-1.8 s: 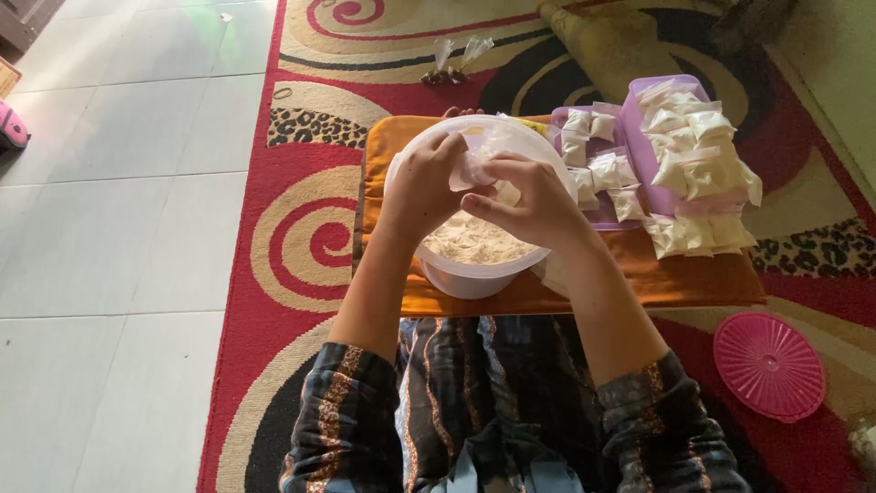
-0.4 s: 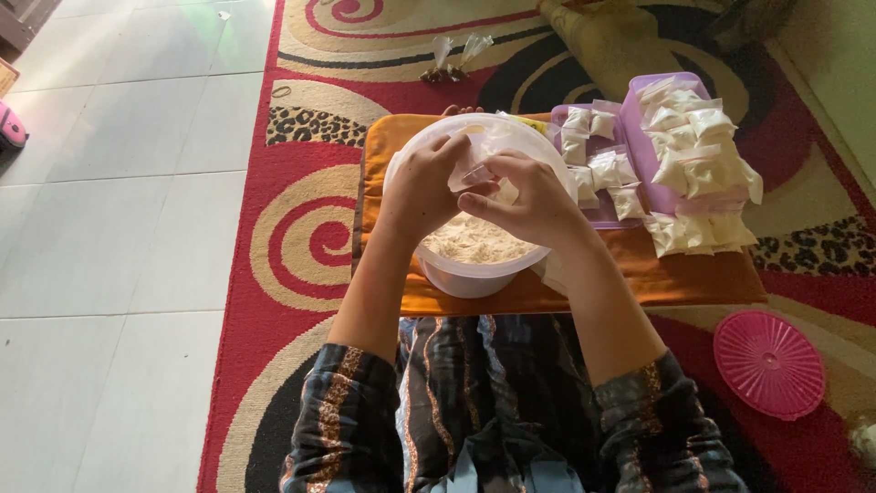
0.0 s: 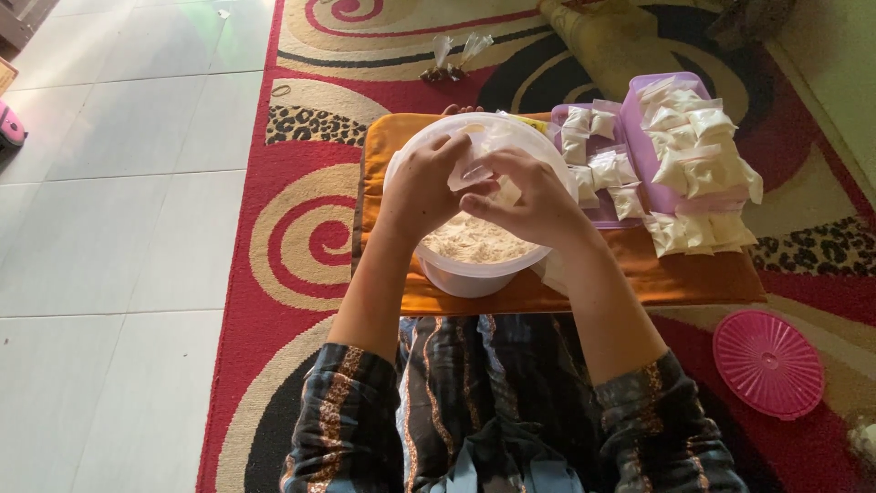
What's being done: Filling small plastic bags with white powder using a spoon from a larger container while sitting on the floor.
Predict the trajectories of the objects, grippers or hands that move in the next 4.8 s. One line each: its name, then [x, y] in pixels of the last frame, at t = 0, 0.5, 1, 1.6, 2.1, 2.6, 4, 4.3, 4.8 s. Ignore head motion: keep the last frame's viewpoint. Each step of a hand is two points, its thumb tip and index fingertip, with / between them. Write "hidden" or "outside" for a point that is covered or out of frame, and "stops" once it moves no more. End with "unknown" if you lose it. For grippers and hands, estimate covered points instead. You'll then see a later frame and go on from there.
small clear plastic bag: [472, 163] [460, 152] [456, 150] [453, 148] [451, 149] [451, 150] [463, 152] stops
long metal spoon: hidden hidden hidden hidden [505, 166] [496, 181] [592, 116] [562, 120] [554, 130]
left hand: [487, 188]/[467, 157] [495, 172]/[458, 138] [491, 165]/[458, 136] [489, 166]/[453, 136] [490, 164]/[453, 138] [494, 164]/[456, 139] [492, 180]/[461, 141] [491, 188]/[458, 171] [490, 177]/[456, 163]
right hand: [459, 199]/[466, 178] [496, 177]/[503, 155] [495, 177]/[500, 185] [480, 173]/[492, 189] [527, 139]/[512, 155] [514, 145]/[501, 168] [678, 82]/[667, 77] [621, 78]/[611, 86] [601, 130]/[584, 139]

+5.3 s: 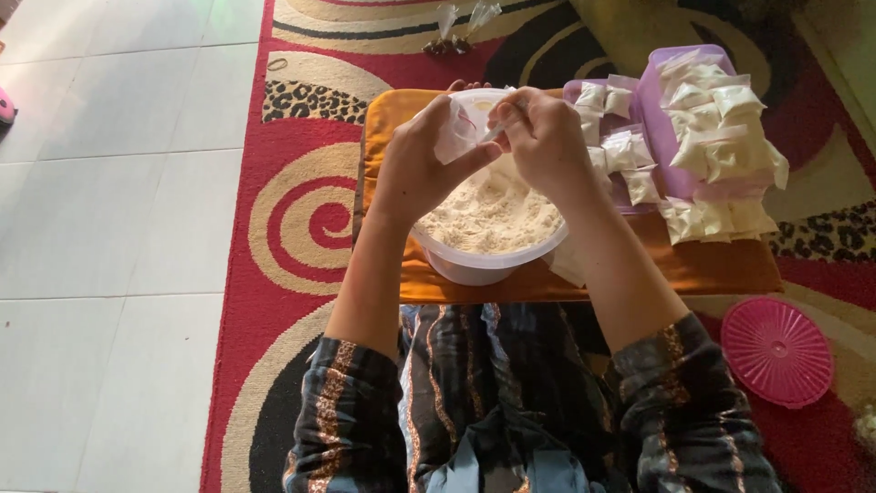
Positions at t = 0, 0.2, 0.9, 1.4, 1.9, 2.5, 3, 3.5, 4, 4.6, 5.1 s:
long metal spoon: [493, 134] [492, 136] [532, 118] [600, 71] [524, 121] [510, 147] [501, 158] [513, 144] [590, 89] [529, 112] [531, 121]
left hand: [495, 152]/[465, 125] [500, 155]/[464, 121] [494, 151]/[461, 125] [496, 170]/[466, 131] [495, 166]/[473, 122] [490, 148]/[463, 107] [493, 147]/[458, 130] [493, 148]/[459, 128] [499, 162]/[463, 130] [498, 164]/[465, 141] [492, 145]/[458, 115]
right hand: [503, 109]/[495, 118] [498, 122]/[490, 125] [578, 81]/[568, 80] [688, 24]/[676, 19] [547, 102]/[540, 102] [538, 101]/[529, 113] [522, 117]/[515, 124] [543, 106]/[531, 111] [679, 43]/[668, 35] [563, 77]/[551, 81] [573, 76]/[560, 89]

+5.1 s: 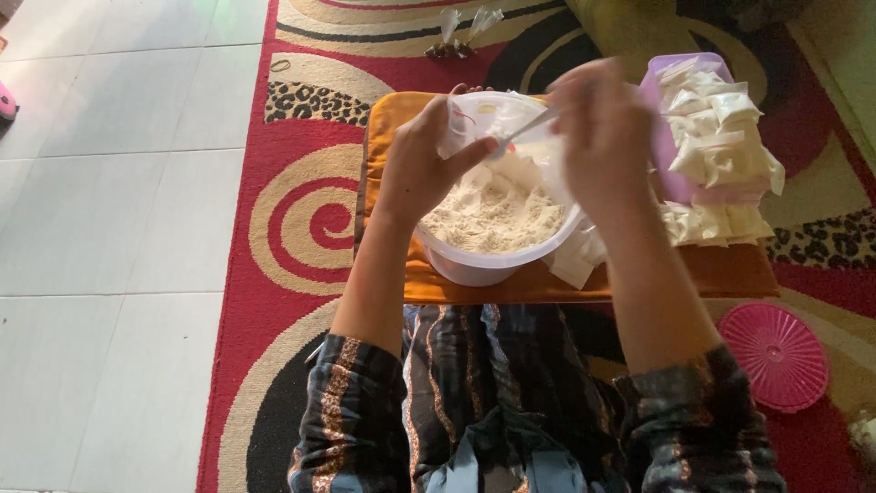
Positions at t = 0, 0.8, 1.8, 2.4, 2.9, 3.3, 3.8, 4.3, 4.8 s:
long metal spoon: [535, 122] [496, 158] [600, 70] [539, 120] [518, 151] [518, 151] [510, 162] [516, 152] [504, 156]
left hand: [495, 145]/[462, 116] [498, 154]/[465, 110] [497, 161]/[460, 150] [497, 156]/[488, 117] [493, 151]/[459, 107] [496, 151]/[460, 95] stops
right hand: [578, 78]/[564, 90] [517, 126]/[509, 129] [687, 29]/[683, 9] [567, 113]/[556, 111] [538, 111]/[532, 122] [536, 115]/[532, 120] [524, 125]/[521, 129] [544, 112]/[535, 114] [519, 129]/[518, 130]

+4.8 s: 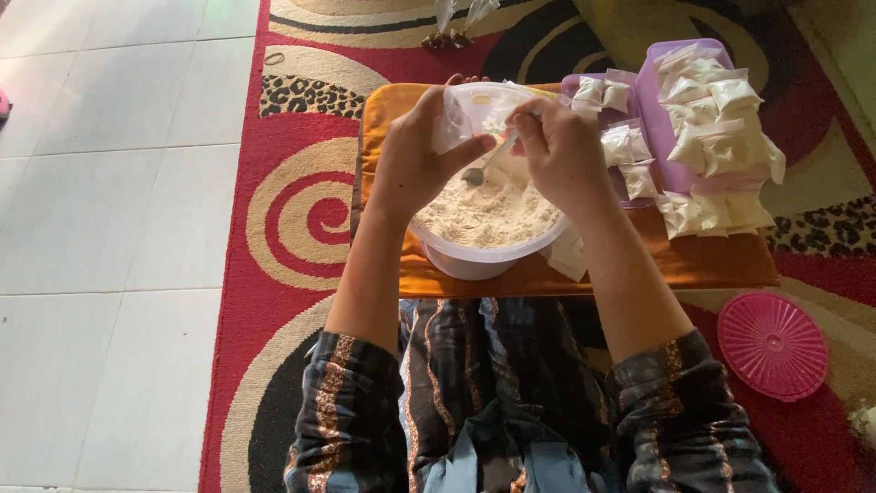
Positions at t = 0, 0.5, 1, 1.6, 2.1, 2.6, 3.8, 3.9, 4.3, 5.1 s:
long metal spoon: [501, 148] [494, 155] [521, 135] [603, 64] [519, 116] [584, 78] [510, 148] [510, 148] [515, 149] [607, 71]
left hand: [492, 144]/[459, 89] [489, 143]/[458, 95] [490, 146]/[455, 100] [496, 154]/[461, 134] [492, 155]/[471, 104] [491, 139]/[458, 116] [494, 148]/[457, 94] [495, 147]/[458, 96] [496, 149]/[457, 90] [494, 155]/[461, 109]
right hand: [516, 120]/[515, 121] [506, 130]/[504, 135] [561, 99]/[550, 96] [703, 17]/[688, 6] [546, 95]/[534, 98] [655, 61]/[643, 54] [538, 105]/[528, 110] [540, 104]/[531, 107] [546, 102]/[534, 107] [690, 44]/[685, 25]

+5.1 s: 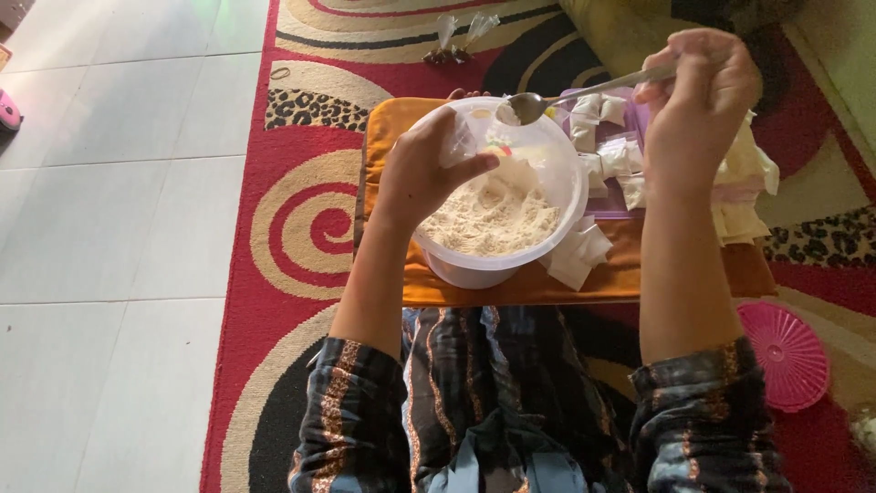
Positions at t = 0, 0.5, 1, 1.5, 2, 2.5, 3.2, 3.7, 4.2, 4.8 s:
small clear plastic bag: [463, 137] [467, 141] [463, 137] [449, 131] [456, 130] [455, 132] [457, 131] [465, 140] [461, 135] [446, 123]
long metal spoon: [605, 85] [571, 94] [524, 130] [495, 146] [489, 161] [494, 157] [528, 130] [578, 79] [543, 115] [500, 157]
left hand: [496, 165]/[464, 120] [496, 172]/[466, 144] [495, 159]/[476, 122] [486, 147]/[454, 122] [490, 153]/[463, 119] [492, 153]/[461, 117] [491, 150]/[461, 130] [494, 167]/[461, 146] [493, 158]/[472, 118] [491, 143]/[448, 116]
right hand: [685, 60]/[680, 42] [627, 45]/[621, 40] [549, 147]/[540, 142] [522, 122]/[512, 121] [513, 129]/[504, 128] [520, 123]/[513, 122] [583, 92]/[571, 85] [653, 22]/[641, 21] [594, 106]/[580, 109] [515, 132]/[514, 125]

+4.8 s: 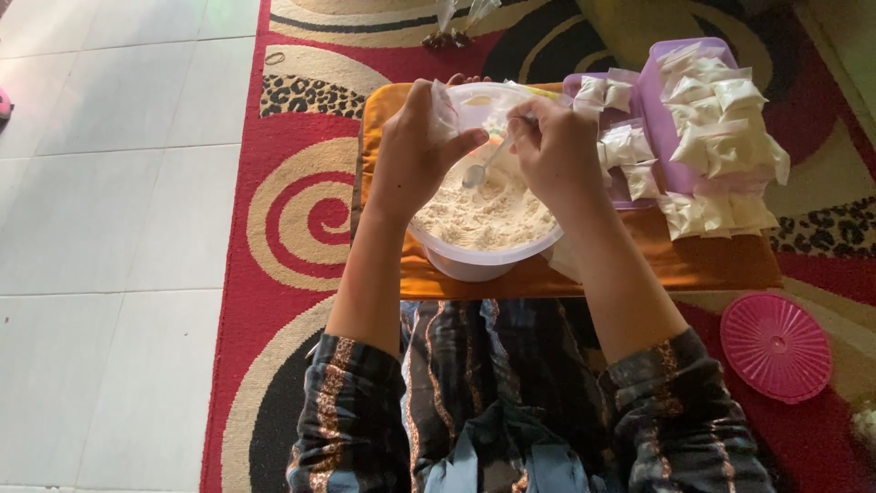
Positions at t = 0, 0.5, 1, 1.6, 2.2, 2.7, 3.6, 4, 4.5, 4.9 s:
small clear plastic bag: [443, 114] [448, 116] [454, 119] [464, 132] [468, 138] [458, 123] [448, 119] [449, 118] [450, 118] [462, 131]
long metal spoon: [500, 149] [494, 163] [496, 153] [608, 73] [549, 96] [527, 110] [482, 169] [488, 165] [512, 149] [603, 98]
left hand: [490, 135]/[445, 107] [489, 142]/[455, 104] [491, 144]/[457, 124] [496, 160]/[468, 126] [501, 169]/[460, 152] [492, 149]/[477, 106] [490, 149]/[454, 106] [493, 146]/[457, 104] [491, 143]/[460, 98] [496, 159]/[462, 140]
right hand: [515, 124]/[514, 116] [511, 143]/[512, 137] [517, 132]/[519, 129] [670, 46]/[681, 35] [596, 54]/[605, 44] [570, 109]/[558, 116] [501, 159]/[502, 148] [511, 152]/[512, 144] [549, 129]/[548, 121] [683, 66]/[680, 65]

